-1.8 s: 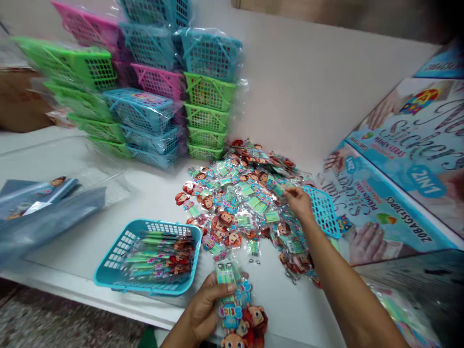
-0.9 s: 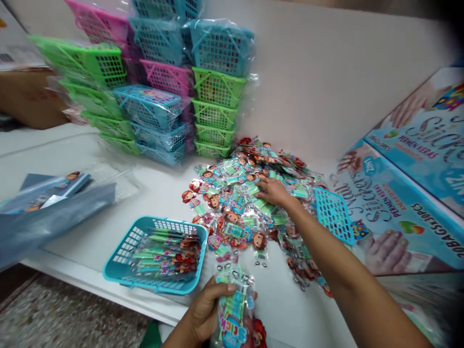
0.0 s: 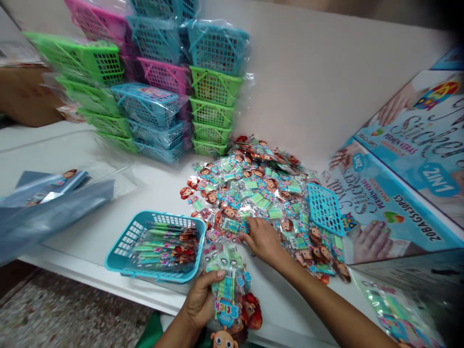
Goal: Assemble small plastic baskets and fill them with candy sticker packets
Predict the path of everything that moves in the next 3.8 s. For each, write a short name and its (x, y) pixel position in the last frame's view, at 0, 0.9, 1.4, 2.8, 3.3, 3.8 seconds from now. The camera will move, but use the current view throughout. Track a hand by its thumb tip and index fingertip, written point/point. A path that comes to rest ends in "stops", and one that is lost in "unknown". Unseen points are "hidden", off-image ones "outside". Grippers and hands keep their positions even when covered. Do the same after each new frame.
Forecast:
bunch of candy sticker packets: (231, 298) (234, 307) (240, 319) (243, 318) (242, 318) (242, 322)
candy sticker packet: (236, 227) (249, 278) hidden hidden hidden hidden
left hand: (227, 273)/(232, 261) (221, 276)/(238, 262) (234, 285)/(249, 269) (229, 280)/(247, 272) (228, 278)/(246, 273) (230, 279)/(251, 275)
right hand: (243, 233)/(246, 223) (254, 268)/(253, 251) (253, 275)/(262, 283) (263, 269)/(264, 287) (265, 268)/(273, 286) (258, 274)/(261, 291)

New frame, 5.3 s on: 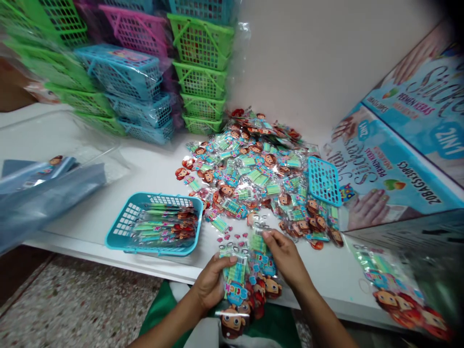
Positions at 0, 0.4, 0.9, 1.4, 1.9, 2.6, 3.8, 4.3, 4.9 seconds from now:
bunch of candy sticker packets: (246, 282) (249, 288) (248, 290) (246, 288) (250, 286) (251, 286) (230, 277) (237, 279) (231, 285)
left hand: (239, 259)/(245, 248) (239, 260)/(244, 250) (239, 259)/(242, 252) (234, 252)/(243, 251) (242, 257)/(246, 247) (236, 262)/(238, 254) (231, 250)/(237, 245) (233, 252)/(238, 244) (232, 262)/(243, 260)
right hand: (266, 234)/(264, 244) (269, 242)/(272, 254) (268, 249)/(260, 256) (257, 266)/(256, 254) (255, 257)/(250, 246) (260, 255)/(253, 244) (249, 207)/(246, 203) (244, 256)/(238, 257) (248, 220)/(245, 218)

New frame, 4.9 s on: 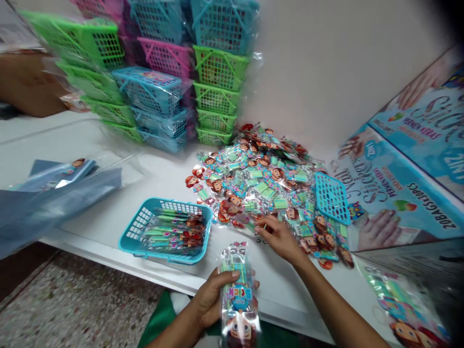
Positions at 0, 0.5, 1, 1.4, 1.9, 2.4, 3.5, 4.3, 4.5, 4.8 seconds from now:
bunch of candy sticker packets: (239, 299) (245, 294) (238, 290) (241, 297) (243, 296) (248, 294) (246, 299) (242, 293) (242, 294) (238, 293)
candy sticker packet: (242, 217) (245, 290) hidden hidden hidden hidden hidden hidden hidden hidden
candy sticker packet: hidden hidden (264, 182) (261, 282) hidden hidden hidden hidden hidden hidden
candy sticker packet: hidden hidden hidden hidden (247, 203) (248, 289) hidden hidden hidden hidden
candy sticker packet: hidden hidden hidden hidden hidden hidden (256, 204) (240, 289) hidden hidden
left hand: (239, 274)/(251, 273) (244, 275)/(252, 263) (236, 273)/(245, 262) (238, 277)/(247, 256) (241, 282)/(250, 264) (234, 258)/(249, 258) (241, 277)/(247, 267) (234, 267)/(246, 267) (235, 270)/(246, 269) (233, 268)/(242, 268)
right hand: (256, 231)/(253, 230) (263, 260)/(249, 253) (264, 172)/(264, 171) (255, 260)/(250, 265) (258, 205)/(257, 205) (257, 282)/(244, 279) (264, 205)/(267, 210) (261, 271)/(248, 269) (243, 229)/(249, 220) (257, 229)/(254, 225)

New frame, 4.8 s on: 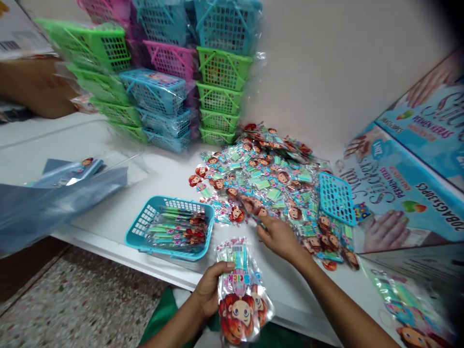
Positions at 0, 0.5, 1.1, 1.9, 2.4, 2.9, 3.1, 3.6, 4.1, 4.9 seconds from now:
candy sticker packet: (250, 213) (242, 294) hidden hidden hidden hidden hidden hidden hidden hidden
candy sticker packet: hidden (226, 211) (226, 211) (228, 213) (255, 272) hidden hidden hidden hidden hidden
candy sticker packet: hidden hidden hidden hidden (273, 232) (274, 232) (283, 243) (259, 286) hidden hidden
left hand: (235, 266)/(244, 266) (236, 265)/(247, 260) (237, 268)/(246, 263) (232, 272)/(244, 272) (224, 266)/(243, 265) (226, 270)/(243, 272) (222, 267)/(240, 268) (220, 267)/(239, 261) (223, 273)/(242, 268) (228, 271)/(246, 270)
right hand: (259, 228)/(256, 224) (256, 278)/(238, 264) (263, 216)/(253, 206) (238, 218)/(234, 215) (259, 255)/(252, 248) (280, 235)/(272, 225) (284, 244)/(275, 241) (271, 265)/(261, 248) (267, 230)/(266, 229) (241, 220)/(240, 222)

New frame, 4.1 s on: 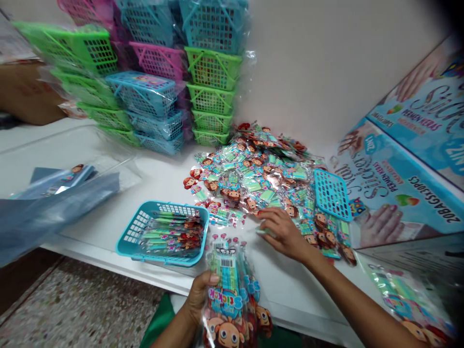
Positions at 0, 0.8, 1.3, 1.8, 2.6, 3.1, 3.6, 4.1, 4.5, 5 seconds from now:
bunch of candy sticker packets: (231, 300) (234, 298) (236, 299) (245, 315) (243, 302) (259, 270) (248, 263) stops
candy sticker packet: hidden (228, 215) (228, 213) (236, 311) hidden hidden hidden hidden hidden hidden
left hand: (219, 277)/(238, 271) (224, 274)/(242, 272) (227, 274)/(243, 274) (236, 290)/(247, 272) (240, 282)/(246, 260) (256, 263)/(243, 234) (245, 248)/(222, 227) (251, 249)/(220, 225) (242, 246)/(218, 224) (239, 248)/(219, 224)
right hand: (262, 231)/(261, 230) (236, 221)/(235, 223) (249, 220)/(239, 215) (246, 282)/(228, 273) (259, 272)/(252, 246) (254, 269)/(256, 246) unknown

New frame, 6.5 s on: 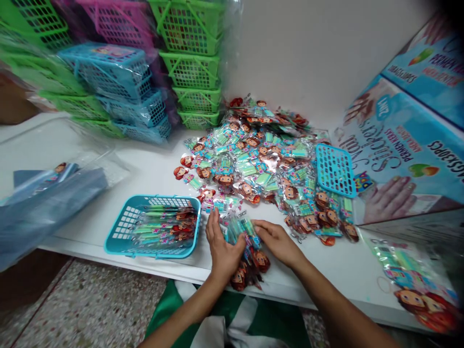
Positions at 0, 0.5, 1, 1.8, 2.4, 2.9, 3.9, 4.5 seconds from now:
right hand: (254, 229)/(247, 222) (262, 222)/(263, 213) (247, 243)/(248, 235) (257, 235)/(259, 220) (260, 235)/(254, 231) (253, 234)/(253, 225) (249, 241)/(245, 242) (249, 245)/(243, 247)

